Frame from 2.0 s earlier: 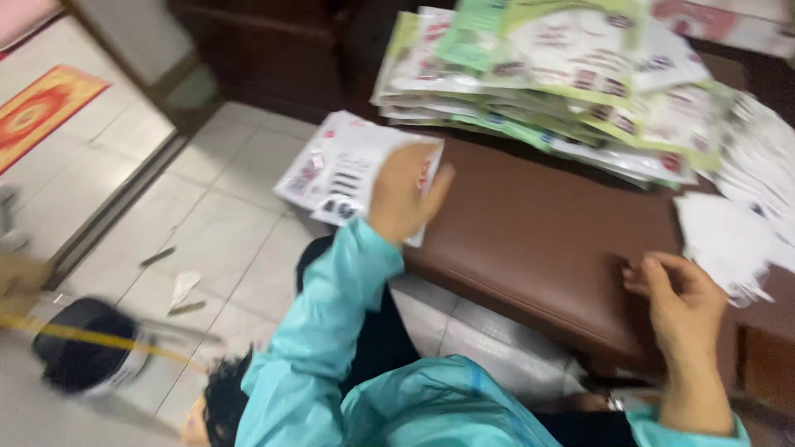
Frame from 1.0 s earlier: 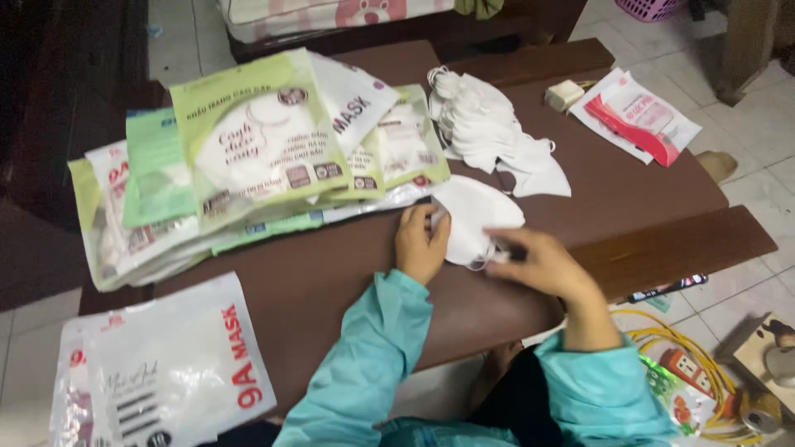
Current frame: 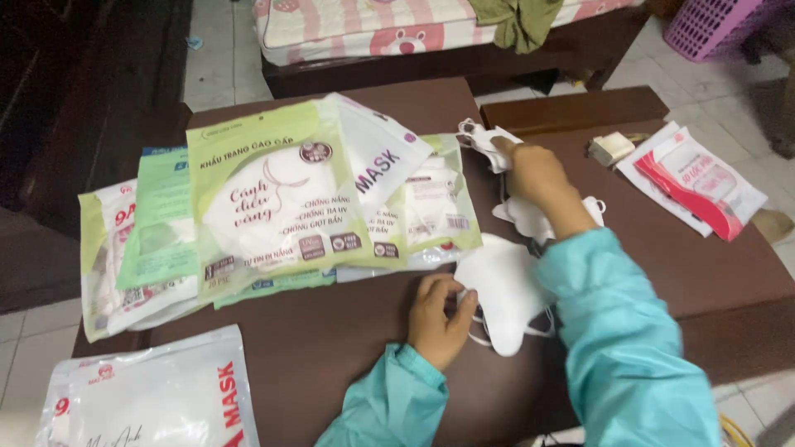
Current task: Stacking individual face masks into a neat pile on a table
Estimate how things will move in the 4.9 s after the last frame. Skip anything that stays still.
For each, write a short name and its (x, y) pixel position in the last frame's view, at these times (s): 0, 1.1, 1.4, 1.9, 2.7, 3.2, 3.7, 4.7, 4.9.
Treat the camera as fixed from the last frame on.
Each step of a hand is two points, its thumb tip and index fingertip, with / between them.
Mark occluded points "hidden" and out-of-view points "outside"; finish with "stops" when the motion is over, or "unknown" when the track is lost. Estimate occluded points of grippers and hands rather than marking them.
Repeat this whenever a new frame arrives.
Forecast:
red and white mask packets: (691, 180) (709, 177) (673, 213) (659, 264) stops
stack of white face masks: (503, 286) (484, 300) (484, 300) (484, 300) (452, 323) (457, 316) (457, 325) (451, 322) (455, 338)
loose pile of white face masks: (528, 186) (563, 291) (563, 291) (547, 295) (577, 350) stops
white face mask: hidden hidden hidden hidden hidden (520, 258) (517, 260) (542, 277) (466, 327)
left hand: (471, 295)/(461, 291) (459, 290)/(453, 281) (464, 291)/(458, 282) (431, 299)/(428, 298) (439, 309)/(437, 298) (423, 303)/(432, 305) (420, 318)/(423, 289) (419, 322)/(431, 311) (416, 307)/(438, 309)
right hand: (527, 175)/(494, 140) (682, 198)/(674, 187) (646, 238)/(636, 234) (551, 274)/(566, 241) (478, 383)/(464, 359) (539, 253)/(563, 230) (535, 262)/(562, 240) (585, 266)/(595, 256) (511, 299)/(520, 283)

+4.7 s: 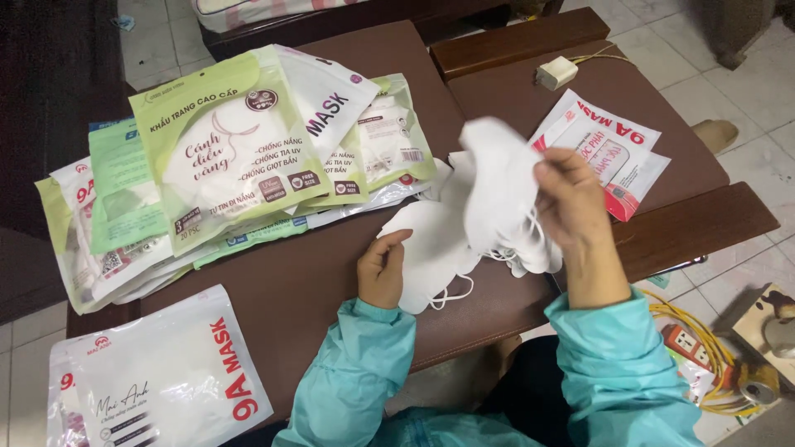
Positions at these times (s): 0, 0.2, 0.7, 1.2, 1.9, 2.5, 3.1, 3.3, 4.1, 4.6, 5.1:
stack of white face masks: (429, 248) (433, 258) (428, 246) (427, 250) (429, 252) (433, 260) (427, 264) (429, 266) (421, 264) (412, 274) (400, 276)
white face mask: (501, 186) (438, 242) (428, 246) hidden hidden hidden hidden hidden hidden hidden hidden
white face mask: hidden hidden (484, 178) (483, 181) (429, 248) (434, 260) hidden hidden hidden hidden hidden
white face mask: hidden hidden hidden hidden hidden (486, 187) (429, 267) (428, 270) hidden hidden hidden
white face mask: hidden hidden hidden hidden hidden hidden hidden (489, 188) (427, 268) (413, 278) hidden
left hand: (398, 248)/(406, 236) (390, 230)/(412, 230) (400, 236)/(404, 233) (402, 249)/(411, 239) (411, 246)/(409, 234) (415, 259)/(419, 245) (412, 247)/(414, 245) (377, 233)/(405, 241) (373, 248)/(393, 255) (389, 254)/(372, 224) (373, 254)/(360, 223)
right hand: (536, 168)/(544, 158) (476, 211)/(483, 196) (511, 169)/(519, 153) (505, 180)/(513, 166) (457, 234)/(461, 222) (497, 193)/(498, 184) (461, 260)/(448, 235) (488, 206)/(494, 180) (468, 262)/(461, 248) (497, 213)/(484, 189) (481, 245)/(473, 224)

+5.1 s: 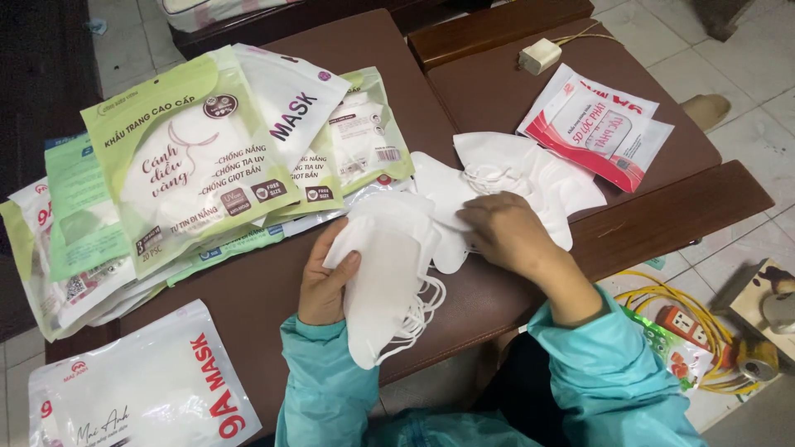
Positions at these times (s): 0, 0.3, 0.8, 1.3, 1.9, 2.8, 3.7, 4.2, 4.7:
stack of white face masks: (388, 273) (395, 273) (401, 284) (403, 273) (385, 276) (399, 258) (397, 270) stops
white face mask: (447, 192) (466, 196) (456, 233) (406, 263) (385, 271) hidden hidden hidden hidden
white face mask: hidden hidden hidden (432, 187) (436, 193) (403, 258) (399, 273) hidden hidden
left hand: (355, 253)/(342, 221) (372, 255)/(357, 221) (373, 252)/(370, 224) (377, 249)/(366, 221) (354, 262)/(352, 255) (370, 248)/(367, 233) stops
right hand: (467, 237)/(458, 216) (518, 196)/(504, 184) (482, 210)/(489, 212) (446, 224)/(441, 223) (460, 227)/(447, 196) (402, 302)/(398, 264) (540, 173)/(568, 173) (565, 161)/(585, 158) (516, 190)/(519, 170)

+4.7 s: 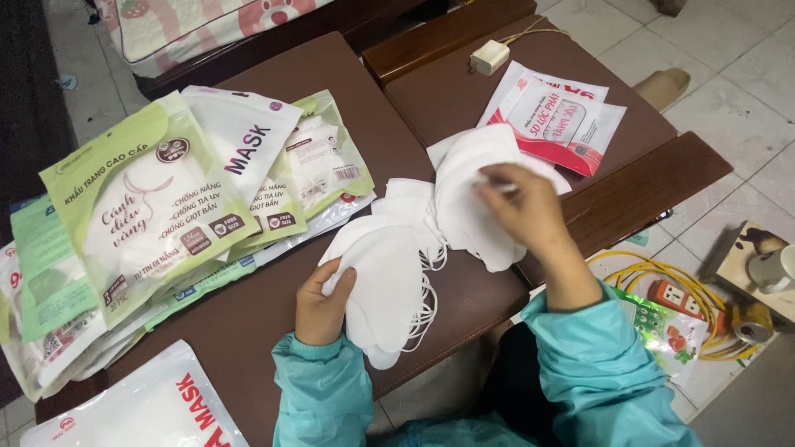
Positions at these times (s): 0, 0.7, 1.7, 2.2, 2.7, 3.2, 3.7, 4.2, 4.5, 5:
stack of white face masks: (379, 286) (383, 285) (388, 284) (392, 283) (394, 283) (424, 252) (446, 218) (449, 225) (456, 226) (448, 225)
loose pile of white face masks: (487, 192) (509, 183) stops
white face mask: hidden (482, 204) (392, 278) hidden hidden hidden hidden hidden hidden hidden
white face mask: hidden hidden (479, 207) (419, 247) (404, 270) hidden hidden hidden hidden hidden
white face mask: hidden hidden hidden hidden (479, 201) (485, 186) (534, 152) (459, 206) stops
left hand: (352, 270)/(348, 256) (356, 272)/(360, 258) (353, 272)/(350, 262) (344, 268)/(356, 261) (360, 272)/(355, 266) (383, 244)/(376, 235) (416, 204)/(413, 199) (403, 202)/(408, 198) (417, 201)/(426, 188) (412, 205)/(418, 196)
right hand: (481, 191)/(481, 171) (496, 183)/(505, 159) (492, 183)/(499, 170) (432, 209)/(435, 206) (483, 191)/(505, 162) (517, 161)/(525, 157) (600, 142)/(607, 143) (486, 170)/(491, 164) (477, 175)/(480, 171) (486, 175)/(504, 163)

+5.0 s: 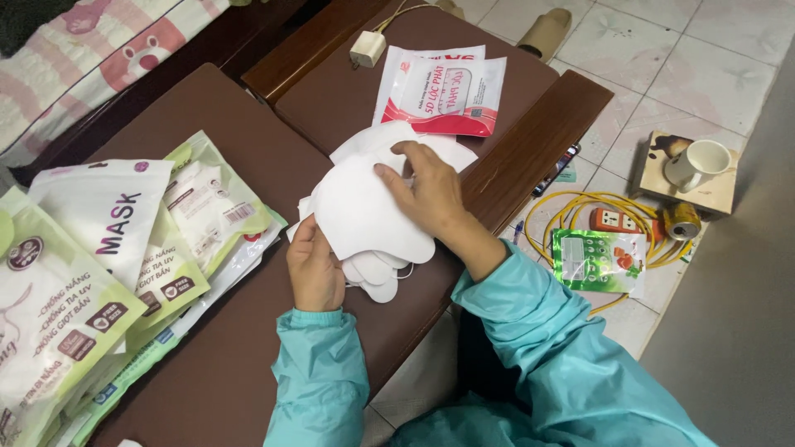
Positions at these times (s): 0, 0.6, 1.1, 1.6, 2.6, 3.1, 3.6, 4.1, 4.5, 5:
stack of white face masks: (364, 226) (362, 226) (351, 217) (326, 217) (327, 222) (329, 227) (341, 228) stops
white face mask: (369, 211) (364, 211) (355, 208) (324, 214) hidden hidden hidden hidden hidden hidden
white face mask: hidden hidden hidden (392, 170) (383, 166) (377, 160) (343, 222) (342, 230) hidden hidden
left hand: (321, 219)/(326, 207) (314, 222)/(321, 211) (343, 236)/(328, 210) (306, 231)/(299, 212) (304, 229)/(297, 213) (304, 220)/(313, 209) (323, 217)/(324, 212) (329, 227)/(329, 213) (326, 225)/(322, 213) (321, 225)/(317, 212)
right hand: (379, 169)/(393, 152) (364, 195)/(372, 174) (371, 172)/(373, 170) (393, 171)/(400, 155) (416, 139)/(420, 135) (407, 140)/(411, 140) (373, 179)/(376, 170) (396, 184)/(402, 148) (398, 181)/(405, 146) (403, 162)/(406, 157)

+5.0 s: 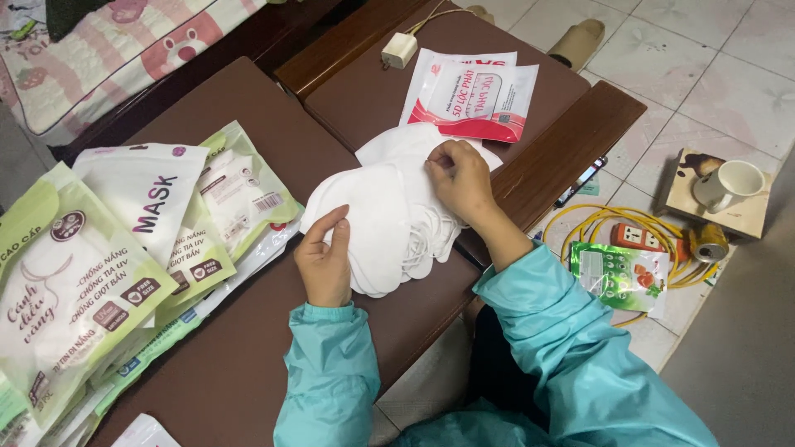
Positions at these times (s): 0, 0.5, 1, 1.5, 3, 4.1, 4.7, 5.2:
stack of white face masks: (360, 228) (359, 229) (361, 228) (357, 225) (357, 225) (357, 224) (363, 232) (335, 260)
white face mask: (420, 168) (420, 167) (420, 167) (454, 124) (356, 222) hidden hidden hidden
white face mask: hidden hidden hidden hidden (431, 144) (359, 219) hidden hidden
white face mask: hidden hidden hidden hidden hidden (440, 155) (365, 230) (337, 260)
left hand: (346, 221)/(342, 208) (343, 220)/(340, 208) (346, 220)/(342, 207) (336, 221)/(333, 206) (341, 220)/(337, 206) (337, 222)/(334, 209) (327, 221)/(331, 212) (298, 238)/(299, 210)
right hand: (428, 165)/(432, 159) (412, 183)/(418, 152) (408, 188)/(414, 161) (482, 113)/(481, 113) (470, 124)/(469, 123) (475, 121)/(479, 120) (428, 149)/(427, 149) (393, 206)/(404, 169)

